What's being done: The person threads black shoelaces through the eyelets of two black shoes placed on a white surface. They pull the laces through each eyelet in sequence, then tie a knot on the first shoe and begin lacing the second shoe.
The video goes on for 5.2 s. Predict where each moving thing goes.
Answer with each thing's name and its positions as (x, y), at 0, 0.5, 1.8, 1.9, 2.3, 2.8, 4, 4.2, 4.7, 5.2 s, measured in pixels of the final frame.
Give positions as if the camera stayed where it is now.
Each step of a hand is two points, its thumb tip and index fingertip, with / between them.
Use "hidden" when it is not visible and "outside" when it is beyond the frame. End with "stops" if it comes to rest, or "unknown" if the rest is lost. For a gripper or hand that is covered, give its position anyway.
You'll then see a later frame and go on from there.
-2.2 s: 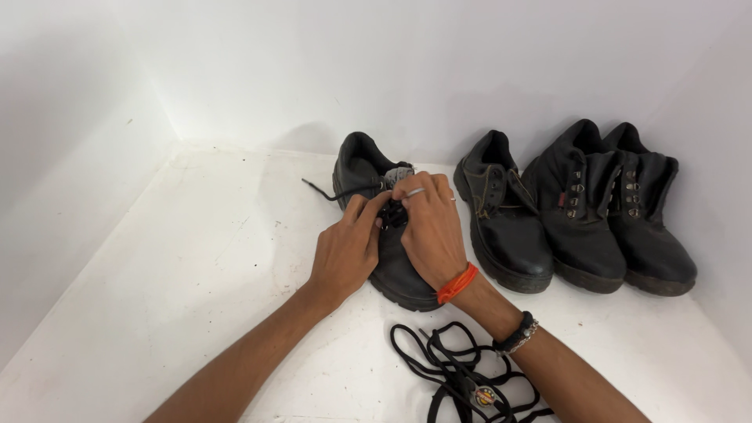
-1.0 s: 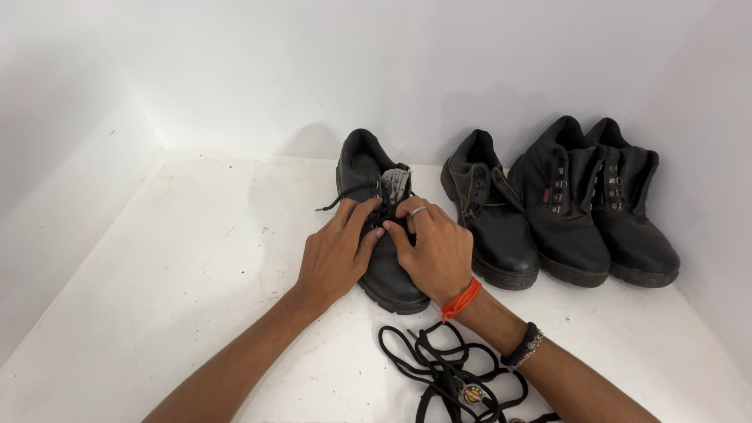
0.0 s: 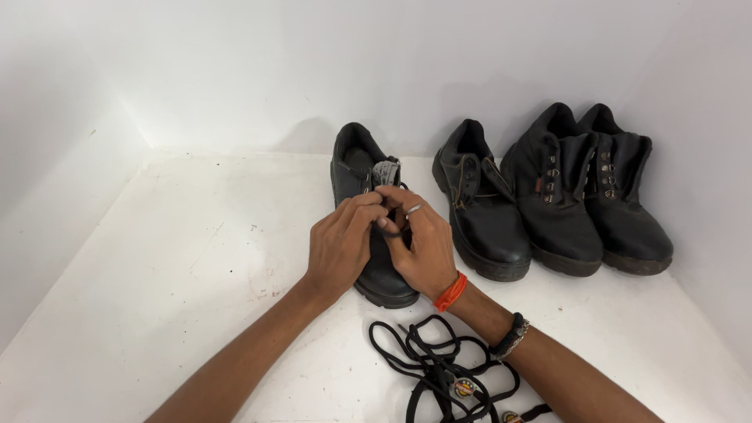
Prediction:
black shoelace: (385, 204) (384, 198) (398, 202) (398, 203) (397, 202) (390, 203) (386, 207) (385, 212) (372, 217) (371, 225)
left hand: (370, 214)/(376, 212) (369, 212)/(377, 179) (382, 206)/(363, 213) (379, 203)/(361, 216) (379, 208)/(372, 200) (358, 204)/(363, 208) (358, 206)/(370, 210) (364, 211)/(373, 217) (366, 218)/(372, 193) (365, 213)/(363, 215)
right hand: (385, 221)/(382, 190) (398, 232)/(374, 200) (390, 232)/(432, 183) (387, 231)/(428, 177) (387, 232)/(425, 180) (389, 232)/(424, 178) (396, 231)/(444, 177) (395, 233)/(411, 183) (393, 236)/(372, 204) (384, 241)/(375, 219)

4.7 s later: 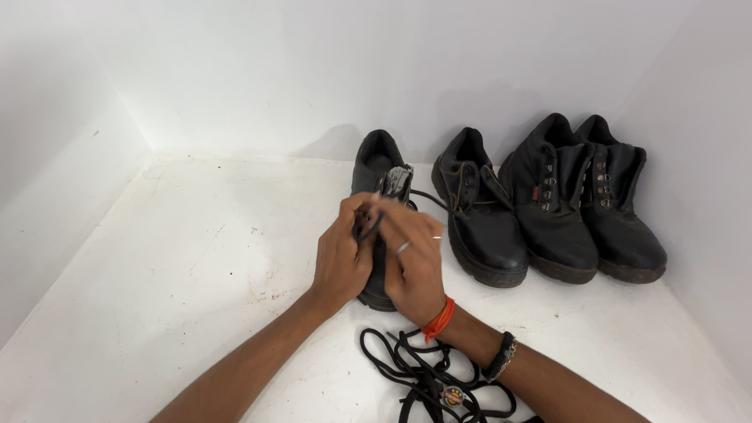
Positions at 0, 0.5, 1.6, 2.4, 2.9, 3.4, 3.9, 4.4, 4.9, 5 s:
black shoelace: (372, 223) (371, 231) (368, 215) (377, 222) (378, 207) (374, 221) (370, 222) (375, 225) (370, 217) (371, 218)
left hand: (366, 224)/(372, 200) (365, 219)/(363, 221) (330, 204)/(314, 183) (389, 213)/(390, 204) (359, 203)/(361, 206) (371, 208)/(371, 205) (368, 214)/(377, 207) (389, 221)/(390, 200) (384, 217)/(391, 199) (379, 220)/(391, 202)
right hand: (393, 242)/(373, 210) (384, 246)/(375, 225) (423, 212)/(416, 191) (437, 210)/(433, 190) (410, 223)/(395, 214) (412, 230)/(391, 206) (412, 238)/(382, 224) (412, 227)/(394, 210) (402, 234)/(384, 212) (401, 235)/(381, 218)

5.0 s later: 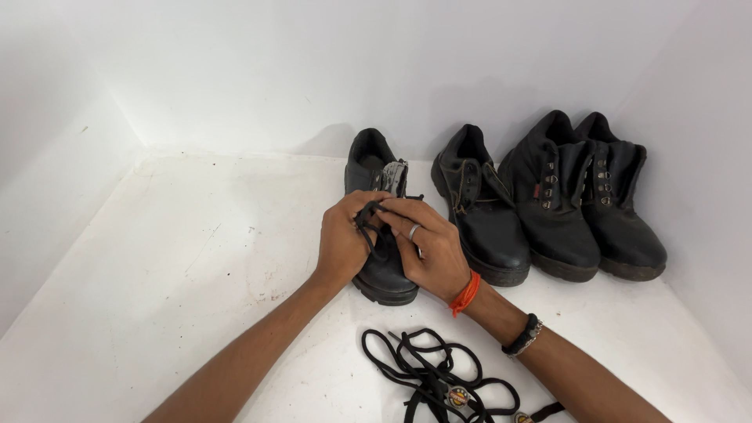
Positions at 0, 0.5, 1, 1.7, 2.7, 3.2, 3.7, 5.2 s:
black shoelace: (369, 214) (359, 221) (365, 217) (370, 213) (355, 213) (358, 208) (358, 211) (396, 224)
left hand: (377, 216)/(389, 197) (355, 205)/(360, 195) (376, 205)/(380, 196) (377, 208)/(379, 196) (336, 187)/(334, 185) (357, 204)/(347, 183) (351, 200)/(342, 180) (371, 202)/(366, 194)
right hand: (399, 231)/(380, 214) (407, 216)/(406, 176) (396, 206)/(398, 200) (398, 206)/(395, 200) (393, 213)/(390, 198) (411, 191)/(407, 194) (387, 227)/(377, 193) (418, 200)/(402, 189)

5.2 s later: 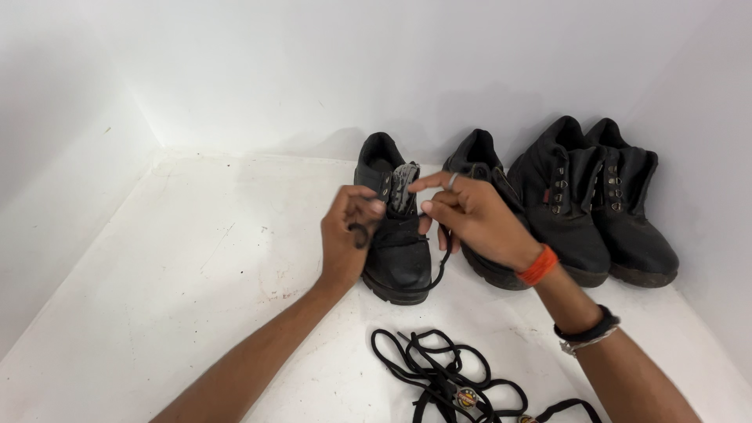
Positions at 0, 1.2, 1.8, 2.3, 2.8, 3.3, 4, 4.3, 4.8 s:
black shoelace: (405, 229) (392, 228) (396, 222) (399, 220) (411, 213) (405, 221) (416, 223) (408, 211) (419, 211)
left hand: (381, 207)/(376, 199) (374, 225)/(387, 197) (368, 224)/(369, 184) (379, 207)/(387, 196) (390, 215)/(395, 203) (378, 207)/(390, 202) (403, 230)/(405, 228) (391, 215)/(397, 198) (393, 219)/(397, 214)
right hand: (428, 205)/(412, 194) (411, 218)/(405, 219) (403, 212)/(401, 208) (408, 217)/(416, 210) (433, 187)/(433, 208) (414, 213)/(419, 212) (425, 224)/(395, 204) (418, 206)/(411, 200) (416, 223)/(407, 193)

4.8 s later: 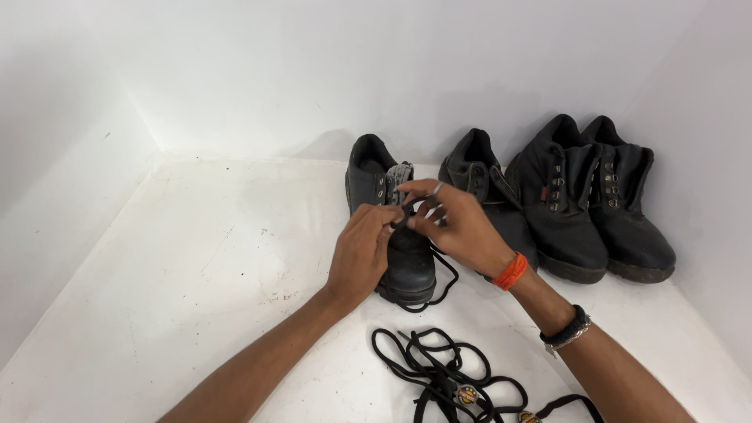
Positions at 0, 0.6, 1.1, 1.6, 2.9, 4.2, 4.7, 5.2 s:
black shoelace: (415, 211) (440, 215) (450, 216) (459, 215) (395, 219) (405, 214) (402, 231) (423, 206)
right hand: (412, 223)/(402, 193) (484, 167)/(429, 200) (507, 166)/(426, 205) (490, 152)/(444, 165) (407, 221)/(401, 212) (418, 207)/(404, 207) (406, 225)/(397, 212) (417, 202)/(404, 196)

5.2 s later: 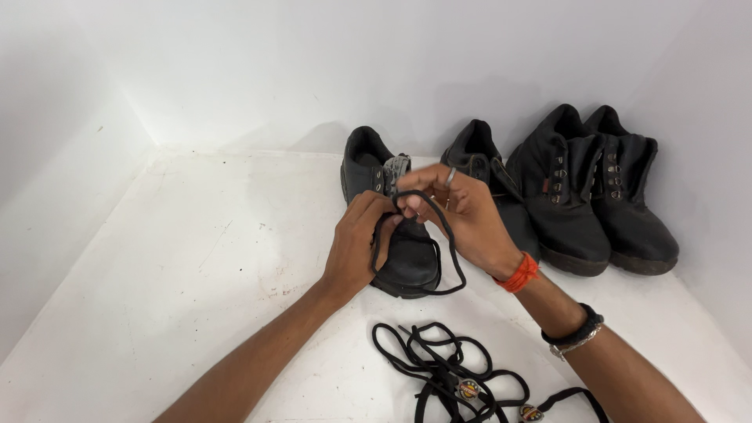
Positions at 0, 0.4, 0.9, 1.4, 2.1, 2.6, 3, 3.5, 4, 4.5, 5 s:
black shoelace: (423, 200) (404, 232) (396, 240) (385, 244) (422, 244) (390, 253) (399, 245) (399, 245) (393, 243) (369, 213) (379, 224)
left hand: (397, 214)/(395, 210) (383, 210)/(386, 208) (374, 217)/(383, 196) (373, 219)/(384, 204) (374, 220)/(372, 213) (368, 217)/(367, 217) (347, 192)/(352, 201) (367, 209)/(363, 212) (372, 212)/(363, 207) (316, 195)/(324, 202) (362, 212)/(360, 214)
right hand: (417, 195)/(404, 190) (405, 212)/(404, 206) (411, 202)/(407, 199) (408, 212)/(394, 205) (417, 197)/(397, 202) (392, 212)/(393, 211) (396, 204)/(395, 202) stops

